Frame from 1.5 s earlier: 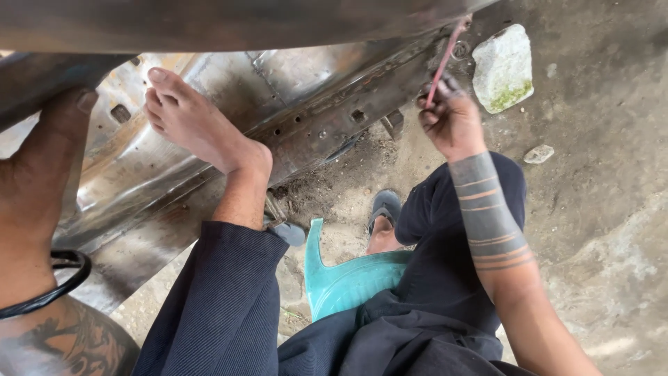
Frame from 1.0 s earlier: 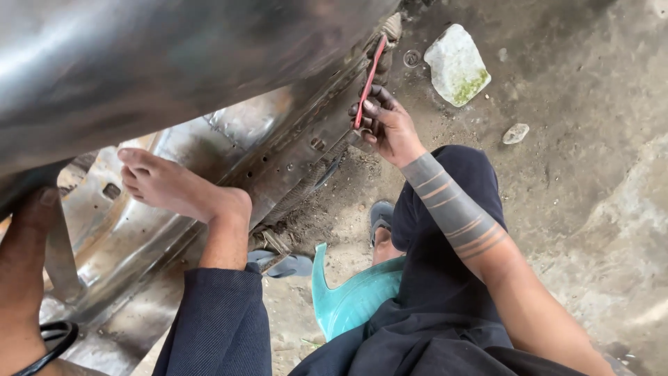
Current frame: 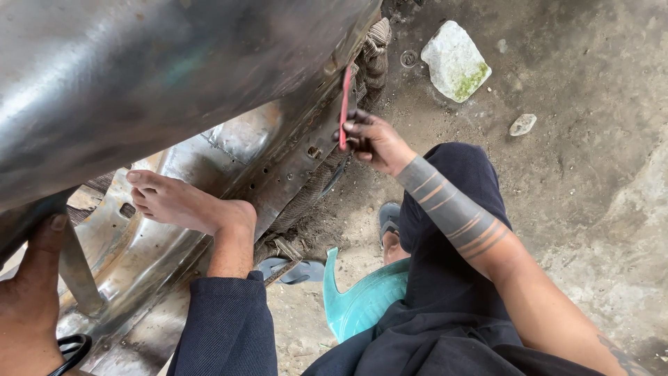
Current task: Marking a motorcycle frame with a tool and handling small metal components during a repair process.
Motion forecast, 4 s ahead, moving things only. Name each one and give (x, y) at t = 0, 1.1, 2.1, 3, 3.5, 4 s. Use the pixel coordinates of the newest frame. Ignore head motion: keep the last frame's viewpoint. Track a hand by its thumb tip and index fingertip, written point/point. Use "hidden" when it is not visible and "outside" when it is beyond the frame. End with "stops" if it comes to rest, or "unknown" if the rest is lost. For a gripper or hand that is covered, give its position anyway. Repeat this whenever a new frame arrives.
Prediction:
red-handled wire brush: (344, 108) (306, 163) (409, 58) (372, 121) (373, 108) (374, 110)
left hand: (128, 178)/(152, 170) (133, 179)/(160, 167) (127, 179)/(143, 167) (135, 183)/(161, 181) stops
right hand: (348, 127)/(343, 120) (310, 183)/(304, 182) (421, 77)/(420, 67) (386, 108)/(389, 110) (389, 102)/(396, 106) (390, 102)/(396, 106)

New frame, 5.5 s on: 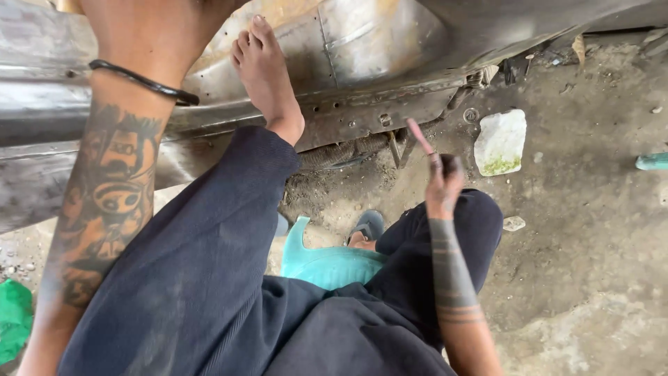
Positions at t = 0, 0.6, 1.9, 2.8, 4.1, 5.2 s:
red-handled wire brush: (426, 147) (381, 172) (371, 165) (359, 182) (358, 173) (360, 166)
left hand: outside (256, 51)/(262, 37) (287, 14)/(274, 13) (282, 16)/(283, 22) (286, 14)/(276, 17) (278, 14)/(270, 19)
right hand: (435, 156)/(434, 160) (385, 185)/(384, 195) (381, 167)/(376, 181) (358, 189)/(362, 188) (358, 182)/(360, 182) (361, 182)/(362, 186)

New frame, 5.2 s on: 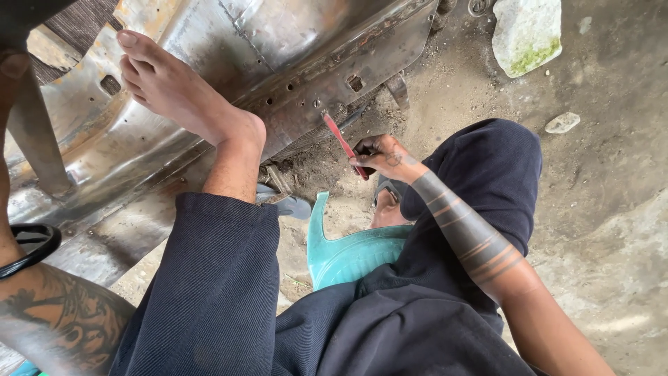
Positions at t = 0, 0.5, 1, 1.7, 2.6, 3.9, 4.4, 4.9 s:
red-handled wire brush: (344, 144) (348, 168) (352, 153) (358, 140) (363, 143) (361, 134) stops
left hand: (123, 37)/(136, 32) (124, 40)/(135, 34) (124, 38)/(136, 31) (123, 38)/(140, 30) (121, 40)/(136, 32) (118, 40)/(139, 31) (121, 40)/(136, 31) (122, 41)/(153, 39)
right hand: (352, 162)/(355, 166) (355, 180)/(353, 179) (352, 169)/(355, 169) (360, 158)/(365, 162) (363, 156)/(369, 161) (361, 144)/(371, 151) (363, 150)/(365, 148) (364, 151)/(360, 141)

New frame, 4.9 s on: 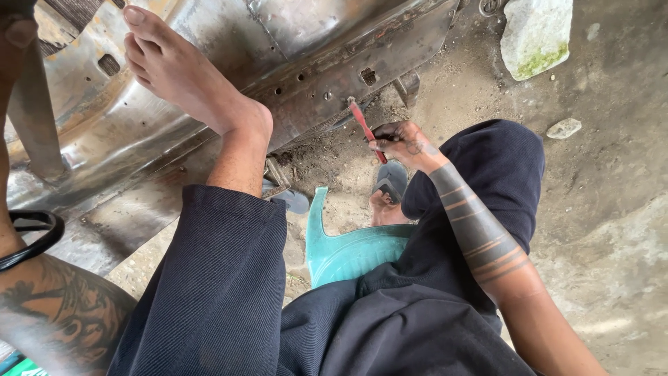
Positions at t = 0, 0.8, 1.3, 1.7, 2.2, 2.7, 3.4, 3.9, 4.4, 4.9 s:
red-handled wire brush: (368, 133) (372, 134) (372, 137) (370, 140) (370, 143) (366, 145) (395, 112) (391, 115) (380, 115) (410, 92)
left hand: (135, 15)/(165, 16) (136, 18)/(151, 9) (155, 50)/(127, 23) (156, 49)/(128, 23) (157, 46)/(128, 24) (156, 46)/(128, 22) (128, 12)/(156, 7) (130, 10)/(157, 9) (132, 11)/(146, 4) (132, 11)/(142, 4)
right hand: (371, 147)/(367, 137) (371, 147)/(374, 147) (372, 151)/(381, 154) (371, 156)/(372, 154) (370, 158)/(376, 160) (368, 159)/(368, 153) (395, 122)/(400, 118) (392, 127)/(396, 123) (384, 126)/(384, 122) (411, 105)/(410, 97)

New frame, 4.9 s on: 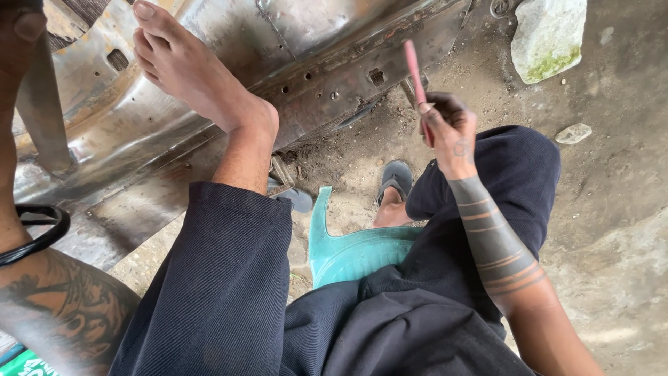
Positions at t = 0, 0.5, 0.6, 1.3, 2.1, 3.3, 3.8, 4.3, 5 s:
red-handled wire brush: (420, 94) (430, 91) (435, 90) (426, 92) (418, 98) (406, 102) (395, 114) (452, 111) (493, 95)
left hand: (145, 9)/(155, 2) (144, 9)/(163, 7) (145, 10)/(157, 4) (143, 11)/(175, 14) (147, 9)/(164, 4) (146, 10)/(180, 12) (149, 10)/(179, 11) (152, 14)/(161, 7) (153, 12)/(164, 7)
right hand: (421, 108)/(420, 99) (431, 104)/(428, 103) (433, 105)/(434, 108) (424, 104)/(423, 107) (411, 110)/(412, 103) (402, 117)/(405, 117) (410, 126)/(401, 119) (462, 115)/(457, 107) (503, 97)/(497, 91)

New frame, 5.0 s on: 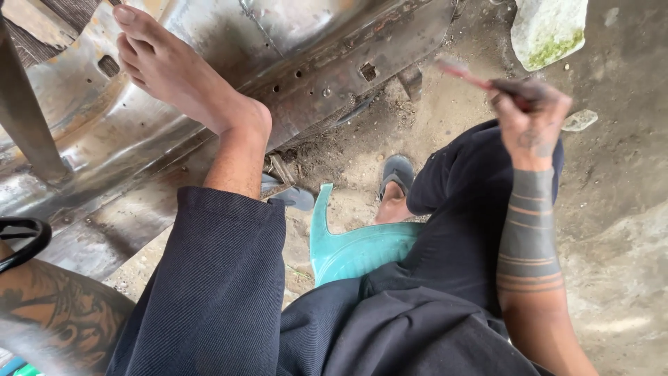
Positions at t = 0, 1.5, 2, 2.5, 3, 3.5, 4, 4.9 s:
red-handled wire brush: (488, 86) (471, 72) (434, 73) (540, 31) (454, 42) (501, 58) (423, 60) (491, 35)
left hand: (130, 18)/(144, 11) (126, 18)/(142, 9) (123, 16)/(136, 4) (130, 17)/outside (134, 23)/(154, 3) (112, 26)/(151, 21) (126, 32)/(143, 20) (152, 53)/(114, 27)
right hand: (498, 88)/(491, 82) (470, 82)/(467, 64) (444, 90)/(445, 74) (541, 37)/(541, 28) (463, 58)/(468, 46) (529, 51)/(520, 56) (444, 66)/(437, 53) (508, 44)/(507, 40)

